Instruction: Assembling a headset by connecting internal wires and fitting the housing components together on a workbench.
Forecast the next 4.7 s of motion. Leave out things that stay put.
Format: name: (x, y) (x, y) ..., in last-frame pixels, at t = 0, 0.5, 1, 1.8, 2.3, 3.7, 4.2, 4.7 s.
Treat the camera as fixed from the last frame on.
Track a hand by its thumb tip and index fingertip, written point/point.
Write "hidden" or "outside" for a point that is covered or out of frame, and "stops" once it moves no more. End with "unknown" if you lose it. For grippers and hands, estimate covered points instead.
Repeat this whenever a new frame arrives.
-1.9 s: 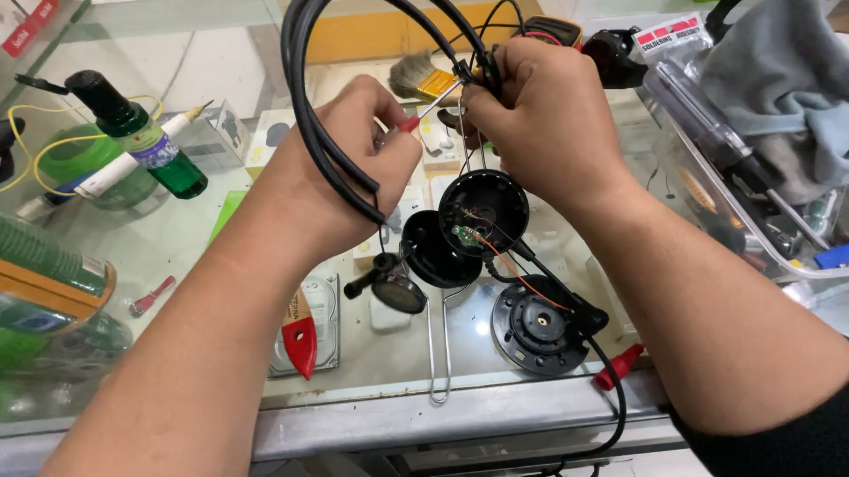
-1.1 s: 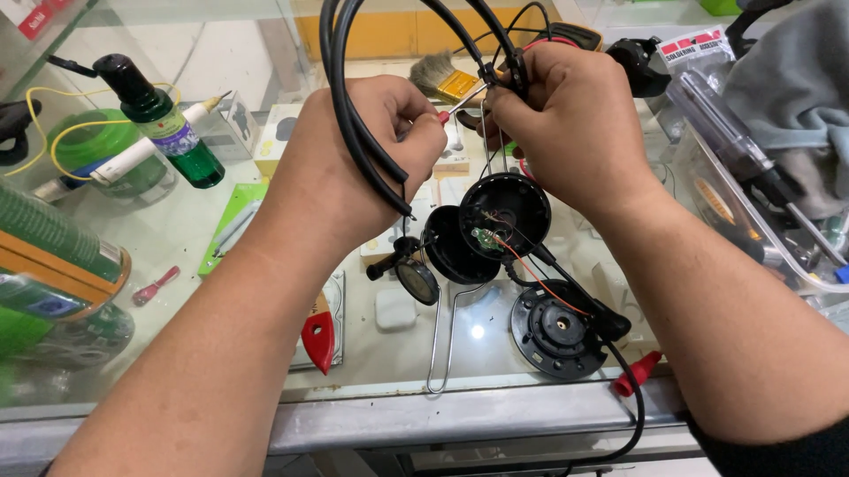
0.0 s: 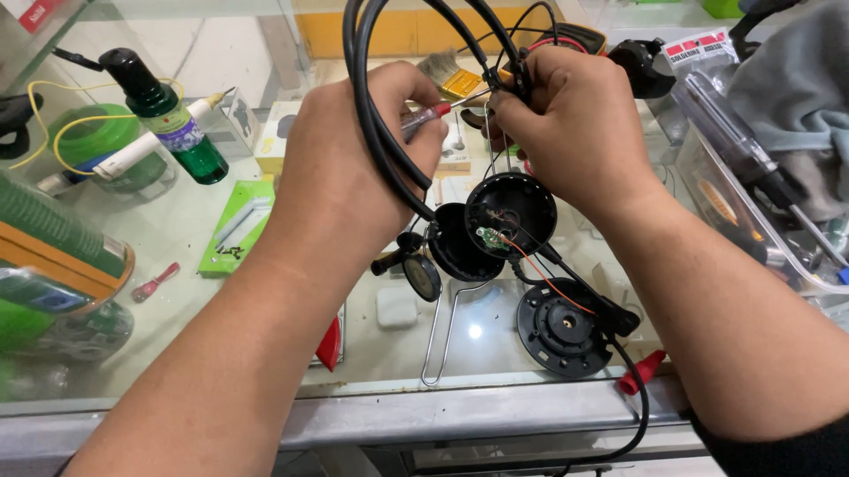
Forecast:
black disassembled headset: (486, 199) (483, 200) (482, 201) (488, 194) (508, 201) (498, 203) (500, 215) (496, 217)
small red-handled screwdriver: (440, 110) (440, 119) (449, 112) (444, 105) (469, 110) (475, 106) hidden hidden
left hand: (432, 125)/(433, 119) (422, 144)/(422, 119) (432, 120)/(420, 147) (444, 124)/(445, 110) (457, 123)/(457, 117) (475, 121)/(487, 161) (482, 145)/(447, 178) (462, 123)/(463, 165)
right hand: (503, 101)/(516, 124) (496, 107)/(533, 127) (490, 108)/(515, 129) (545, 30)/(507, 63) (503, 102)/(498, 85) (503, 92)/(494, 111) (504, 113)/(518, 137) (503, 102)/(516, 131)

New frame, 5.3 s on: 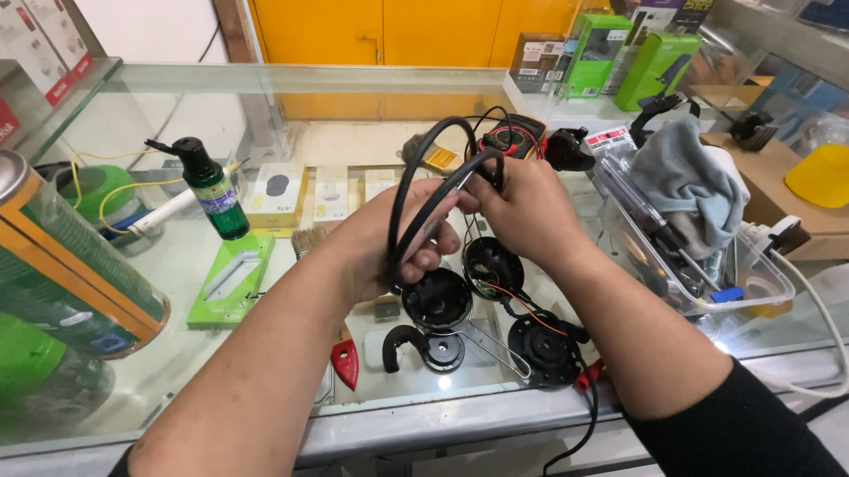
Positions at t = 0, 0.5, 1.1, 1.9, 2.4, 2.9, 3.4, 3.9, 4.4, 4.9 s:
black disassembled headset: (471, 265) (471, 269) (469, 265) (466, 267) (464, 264) (463, 267) (481, 245) (470, 243) (477, 244) (445, 251)
small red-handled screwdriver: (451, 196) hidden hidden (446, 196) (432, 175) (418, 152) (401, 127) (373, 120) (429, 130) (412, 147)
left hand: (458, 188)/(450, 207) (454, 211)/(446, 227) (443, 201)/(444, 222) (438, 210)/(440, 213) (439, 188)/(450, 195) (427, 196)/(445, 197) (403, 139)/(426, 159) (405, 120)/(423, 131) (475, 140)/(479, 129) (450, 156)/(462, 135)
right hand: (476, 178)/(486, 203) (476, 189)/(489, 205) (478, 188)/(490, 212) (462, 193)/(481, 210) (472, 174)/(484, 198) (470, 181)/(478, 207) (490, 168)/(483, 180) (481, 177)/(477, 171) (480, 177)/(477, 180) (572, 143)/(568, 146)

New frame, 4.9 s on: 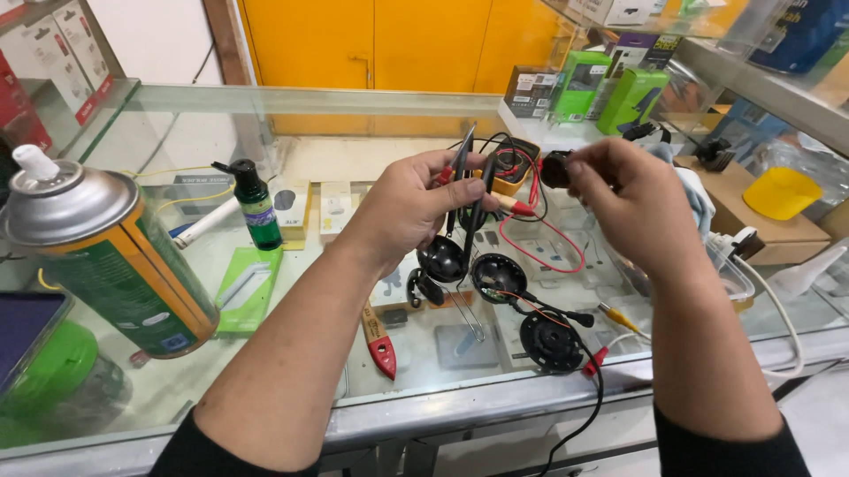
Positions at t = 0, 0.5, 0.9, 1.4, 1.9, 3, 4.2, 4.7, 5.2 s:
small red-handled screwdriver: (447, 172) (450, 170) (449, 171) (449, 169) (452, 171) (451, 166) (472, 191) (461, 194) (421, 164)
left hand: (483, 180)/(486, 162) (486, 182)/(471, 176) (481, 175)/(467, 172) (494, 176)/(479, 172) (511, 176)/(492, 173) (497, 169)/(483, 165) (501, 209)/(495, 178) (493, 218)/(487, 190) (454, 162)/(423, 174)
right hand: (575, 169)/(572, 171) (406, 333)/(441, 297) (440, 302)/(453, 289) (489, 278)/(500, 244) (473, 285)/(476, 261) (486, 268)/(480, 249) (491, 264)/(487, 245) (475, 261)/(471, 239) (466, 197)/(464, 194)

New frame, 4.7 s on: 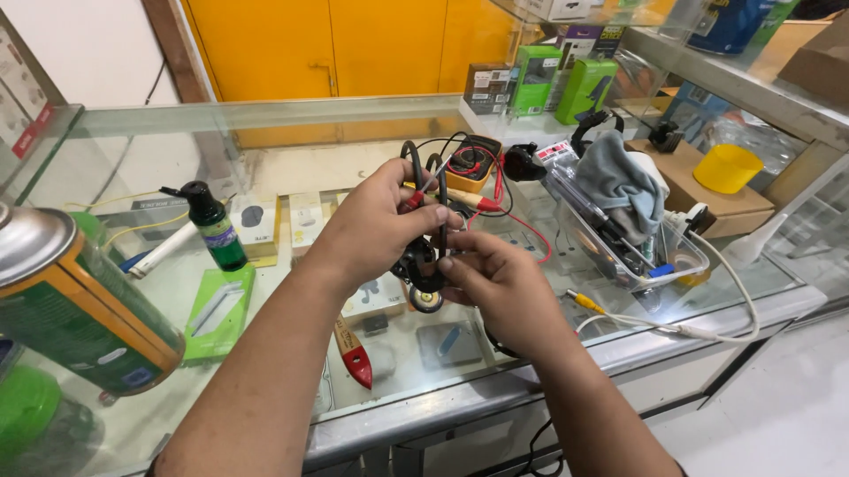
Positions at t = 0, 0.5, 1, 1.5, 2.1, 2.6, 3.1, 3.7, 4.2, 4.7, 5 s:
black disassembled headset: (431, 262) (447, 255) (447, 245) (451, 238) (440, 260) (446, 278) (438, 278) (445, 287) (445, 291) stops
small red-handled screwdriver: (417, 199) (375, 172) (377, 193) (369, 196) (347, 179) (347, 177) (342, 174) (347, 174) (364, 178) (378, 180) (377, 181)
left hand: (449, 219)/(443, 192) (406, 167)/(378, 181) (401, 210)/(401, 202) (400, 205)/(407, 198) (370, 184)/(386, 166) (359, 178)/(371, 163) (360, 172)/(365, 165) (370, 179)/(372, 176) (378, 183)/(385, 179) (385, 190)/(381, 191) (388, 191)/(392, 187)
right hand: (439, 263)/(434, 241) (425, 200)/(424, 197) (398, 178)/(400, 179) (423, 163)/(409, 138) (427, 144)/(417, 151) (429, 159)/(424, 183) (423, 160)/(418, 161) (410, 179)/(409, 189) (410, 180)/(411, 192) (415, 182)/(409, 193) (416, 182)/(415, 199)

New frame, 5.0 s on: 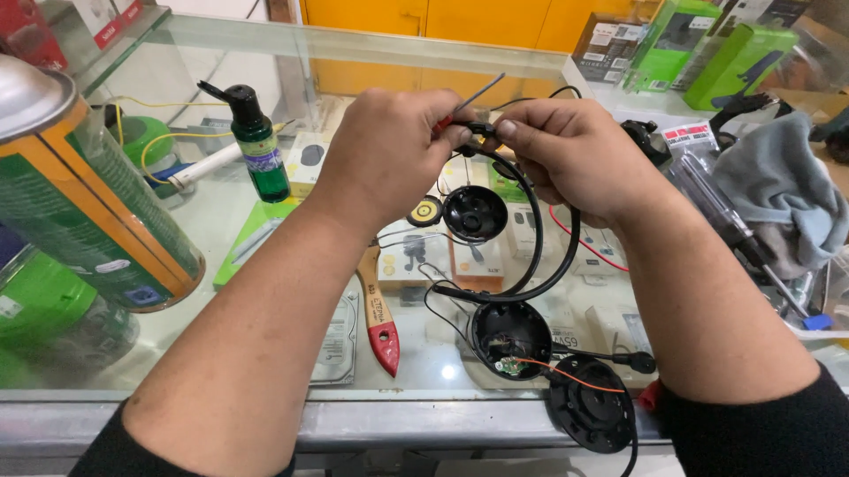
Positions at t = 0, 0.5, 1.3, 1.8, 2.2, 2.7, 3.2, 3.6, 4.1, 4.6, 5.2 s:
black disassembled headset: (512, 281) (506, 279) (506, 271) (506, 280) (503, 289) (498, 285) (497, 285) (496, 284) (496, 285) (495, 283) (498, 273)
small red-handled screwdriver: (451, 115) (451, 116) (423, 109) (424, 116) (436, 118) (421, 116) (417, 128) (419, 146) (416, 146) (419, 182) (469, 244)
left hand: (463, 130)/(468, 126) (458, 129)/(458, 129) (443, 136)/(446, 123) (449, 129)/(450, 130) (458, 130)/(457, 133) (445, 130)/(452, 129) (438, 150)/(443, 144) (429, 175)/(437, 166) (434, 172)/(436, 163) (454, 192)/(452, 223) (495, 278)/(487, 275)
right hand: (501, 126)/(494, 149) (493, 121)/(480, 150) (500, 131)/(488, 120) (491, 129)/(488, 152) (494, 131)/(487, 161) (499, 149)/(487, 138) (486, 164)/(479, 148) (471, 177)/(464, 165) (464, 172)/(459, 163) (499, 219)/(494, 232) (534, 225)/(511, 229)

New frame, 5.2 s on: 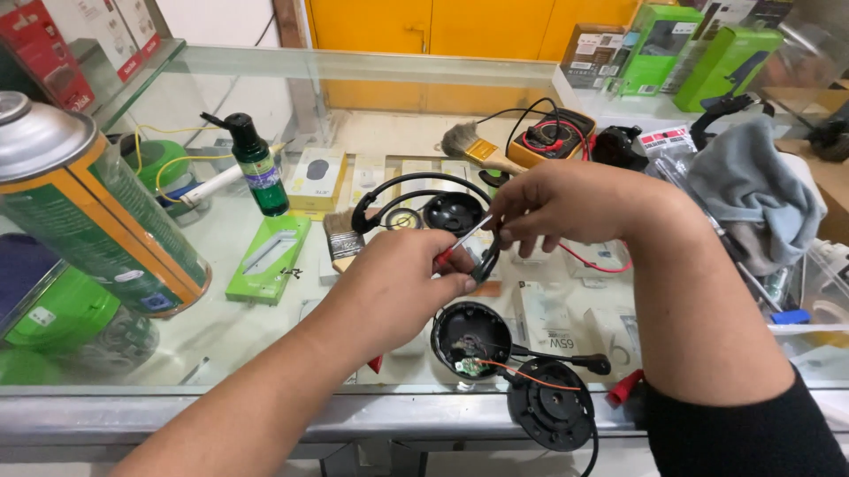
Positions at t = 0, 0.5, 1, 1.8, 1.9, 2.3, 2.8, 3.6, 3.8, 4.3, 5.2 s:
black disassembled headset: (478, 278) (483, 268) (502, 256) (514, 272) stops
small red-handled screwdriver: (448, 252) (388, 113) (447, 159) (472, 207) (473, 208) (473, 205) (471, 205) (469, 203) (472, 200) (458, 199) (461, 201)
left hand: (471, 282)/(466, 280) (407, 114)/(385, 134) (440, 171)/(448, 160) (450, 215)/(451, 209) (453, 215)/(458, 204) (449, 212)/(454, 206) (447, 212)/(452, 204) (440, 222)/(438, 239) (465, 209)/(439, 236) (438, 205)/(430, 209) (441, 202)/(431, 214)
right hand: (509, 233)/(490, 236) (486, 211)/(514, 224) (496, 226)/(510, 225) (503, 214)/(507, 227) (503, 213)/(507, 228) (504, 214)/(512, 231) (503, 213)/(512, 231) (503, 215)/(514, 235) (498, 213)/(504, 229) (499, 212)/(498, 208) (498, 211)/(497, 208)

